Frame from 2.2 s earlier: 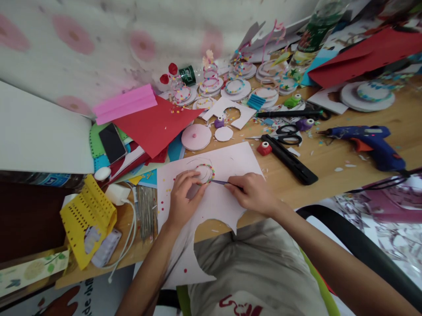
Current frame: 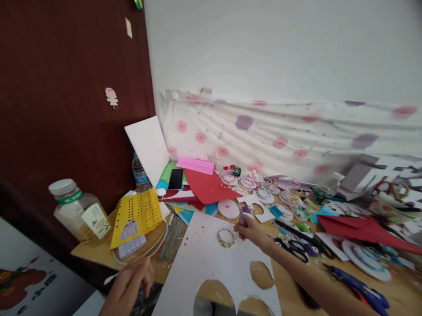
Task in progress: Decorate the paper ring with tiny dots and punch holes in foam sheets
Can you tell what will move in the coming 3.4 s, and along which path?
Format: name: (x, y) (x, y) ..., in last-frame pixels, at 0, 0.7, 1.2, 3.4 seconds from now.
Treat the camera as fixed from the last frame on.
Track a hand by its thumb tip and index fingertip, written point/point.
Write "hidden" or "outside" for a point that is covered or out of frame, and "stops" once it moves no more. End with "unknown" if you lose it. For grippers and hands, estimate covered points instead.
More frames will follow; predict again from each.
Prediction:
purple tweezers: (242, 216) (283, 220) (261, 233) (256, 231)
green sheet with punched edges: (168, 172) (168, 172) (168, 172) (195, 149)
large red sheet: (209, 187) (209, 187) (209, 187) (220, 187)
left hand: (149, 262)/(144, 295) (181, 226)/(179, 237) (179, 189)/(180, 194) unknown
right hand: (233, 225)/(241, 224) (280, 206)/(288, 219) (263, 227)/(263, 230) (199, 149)/(199, 149)

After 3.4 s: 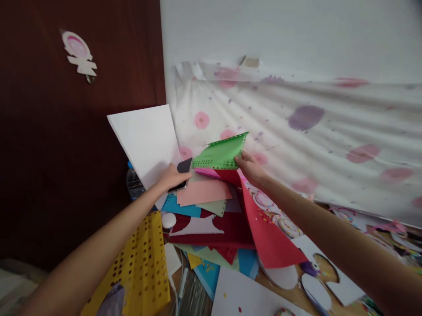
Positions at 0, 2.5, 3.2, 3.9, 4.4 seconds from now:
large red sheet: (265, 224) (250, 217) stops
folded pink paper: (208, 173) (225, 176) stops

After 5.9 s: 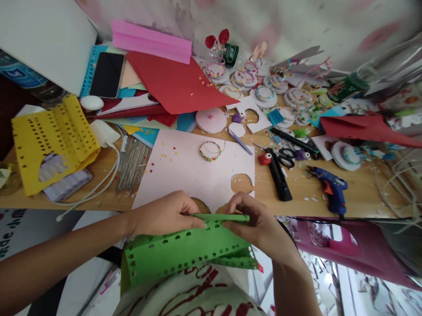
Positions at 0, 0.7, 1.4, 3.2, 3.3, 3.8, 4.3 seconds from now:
green sheet with punched edges: (191, 246) (211, 236) (208, 236) (77, 172) (55, 200) (128, 169) hidden
left hand: (208, 225)/(190, 235) (206, 217)/(189, 229) (183, 236)/(161, 243) unknown
right hand: (224, 223)/(231, 215) (244, 203)/(244, 214) (245, 203)/(247, 221) (211, 195)/(181, 180) (177, 216)/(155, 191) unknown

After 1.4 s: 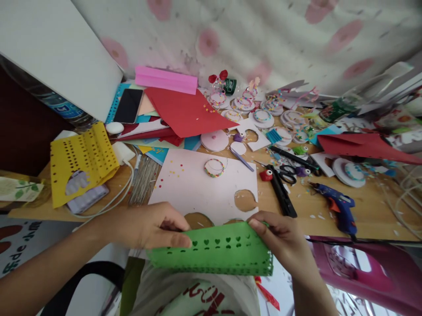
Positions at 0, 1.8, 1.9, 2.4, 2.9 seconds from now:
green sheet with punched edges: (214, 249) (121, 188) (101, 209) (145, 185) hidden
right hand: (248, 218)/(251, 236) (216, 207)/(191, 195) (188, 225)/(170, 203) unknown

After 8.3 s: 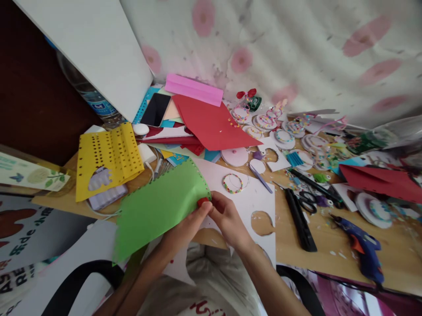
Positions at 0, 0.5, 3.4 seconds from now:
green sheet with punched edges: (162, 206) (152, 190) (156, 198)
left hand: (208, 203)/(205, 202) (179, 188)/(177, 203) (190, 198)/(188, 195)
right hand: (200, 202)/(202, 206) (203, 200)/(203, 190) (195, 198)/(195, 200)

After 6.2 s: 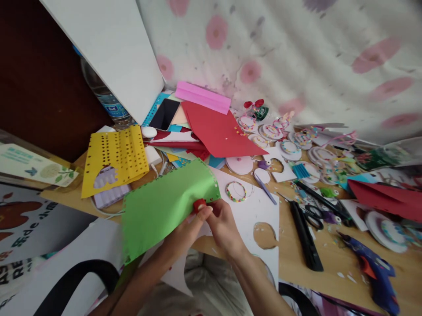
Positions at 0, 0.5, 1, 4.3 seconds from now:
green sheet with punched edges: (168, 206) (168, 189) (160, 179) hidden
small red craft punch: (199, 206) (201, 201) (205, 199) (200, 206)
left hand: (210, 207)/(210, 204) (176, 191)/(172, 189) (176, 190)/(176, 196) unknown
right hand: (198, 203)/(201, 210) (201, 203)/(199, 203) (203, 205)/(202, 197) (201, 207)/(197, 207)

